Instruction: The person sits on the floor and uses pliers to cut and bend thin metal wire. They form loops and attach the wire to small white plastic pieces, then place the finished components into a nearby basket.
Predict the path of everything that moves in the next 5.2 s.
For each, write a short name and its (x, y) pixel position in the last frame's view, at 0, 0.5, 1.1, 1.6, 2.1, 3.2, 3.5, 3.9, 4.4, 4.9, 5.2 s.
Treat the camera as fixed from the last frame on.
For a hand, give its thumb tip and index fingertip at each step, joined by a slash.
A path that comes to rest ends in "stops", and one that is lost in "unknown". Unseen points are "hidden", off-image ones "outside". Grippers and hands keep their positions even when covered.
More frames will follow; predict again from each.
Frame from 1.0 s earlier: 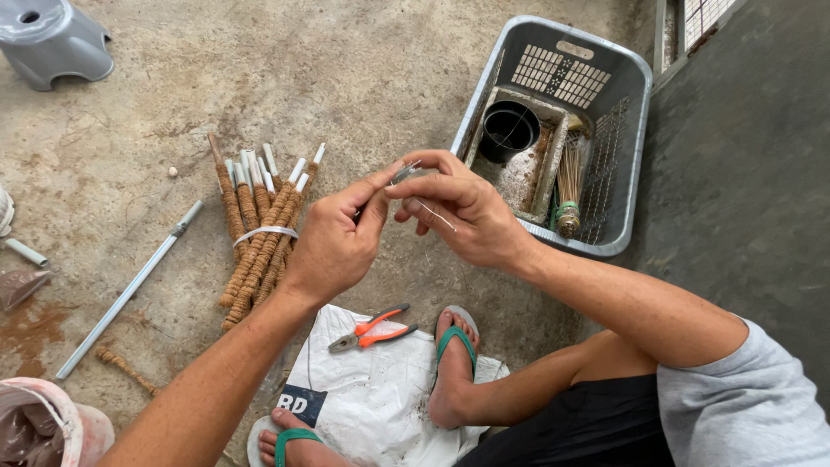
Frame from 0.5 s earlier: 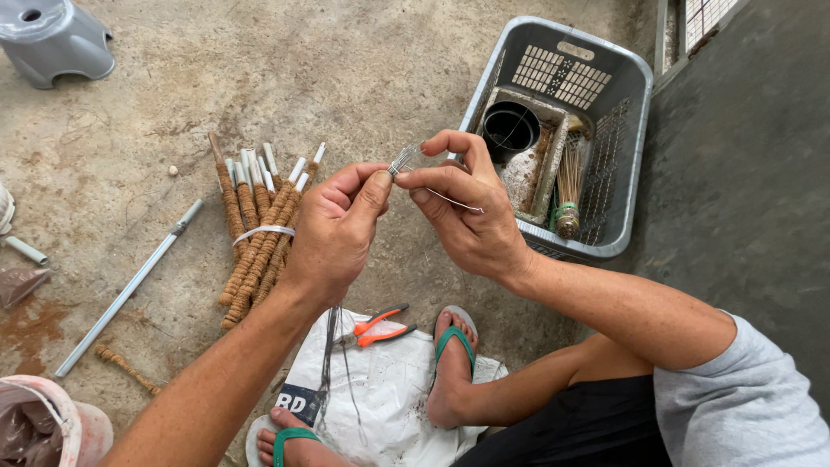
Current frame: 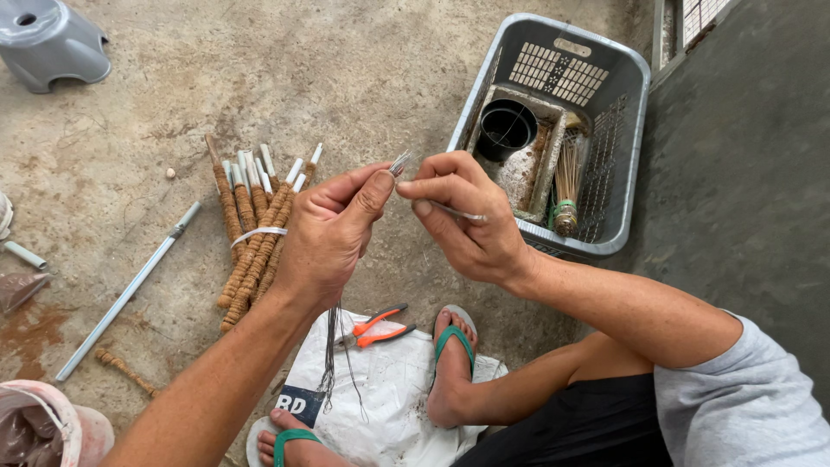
bundle of thin metal wires: (396, 167) (385, 169) (388, 173) (392, 179) (399, 183) (434, 236) (423, 232) (412, 200) (418, 202) (431, 229) (436, 245)
single thin binding wire: (447, 209) (407, 201) (405, 196) (402, 212) (399, 204) (422, 235) (416, 229) (406, 221) (412, 235) (420, 240) (426, 247)
left hand: (383, 182)/(396, 169) (374, 185)/(385, 172) (377, 189)/(392, 180) (378, 192)/(393, 196) (384, 197)/(402, 200) (414, 248)/(420, 248) (410, 238)/(417, 240) (392, 211)/(402, 214) (394, 217)/(408, 217) (406, 241)/(419, 240) (416, 256)/(427, 256)
right hand: (417, 207)/(405, 192) (424, 223)/(403, 200) (424, 208)/(419, 204) (431, 221)/(399, 192) (430, 222)/(404, 194) (427, 222)/(428, 207) (432, 226)/(429, 212) (435, 236)/(415, 216) (432, 228)/(431, 213) stops

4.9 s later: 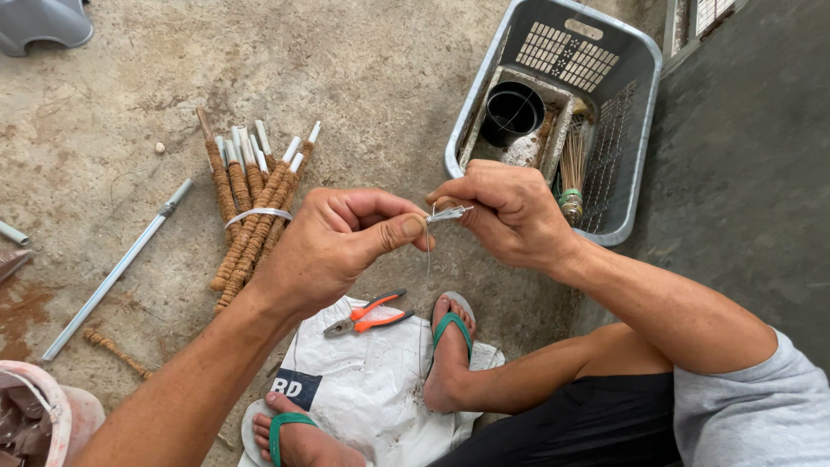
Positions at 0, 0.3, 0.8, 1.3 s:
bundle of thin metal wires: (441, 215) (445, 233) (445, 235) (430, 212)
single thin binding wire: (428, 227) (433, 234) (434, 252) (423, 244)
left hand: (415, 228)/(428, 227) (424, 243)/(435, 243) (425, 243)/(431, 248) (415, 220)/(424, 222)
right hand: (444, 210)/(438, 199) (445, 211)/(438, 200) (440, 216)/(440, 197) (435, 233)/(440, 218)

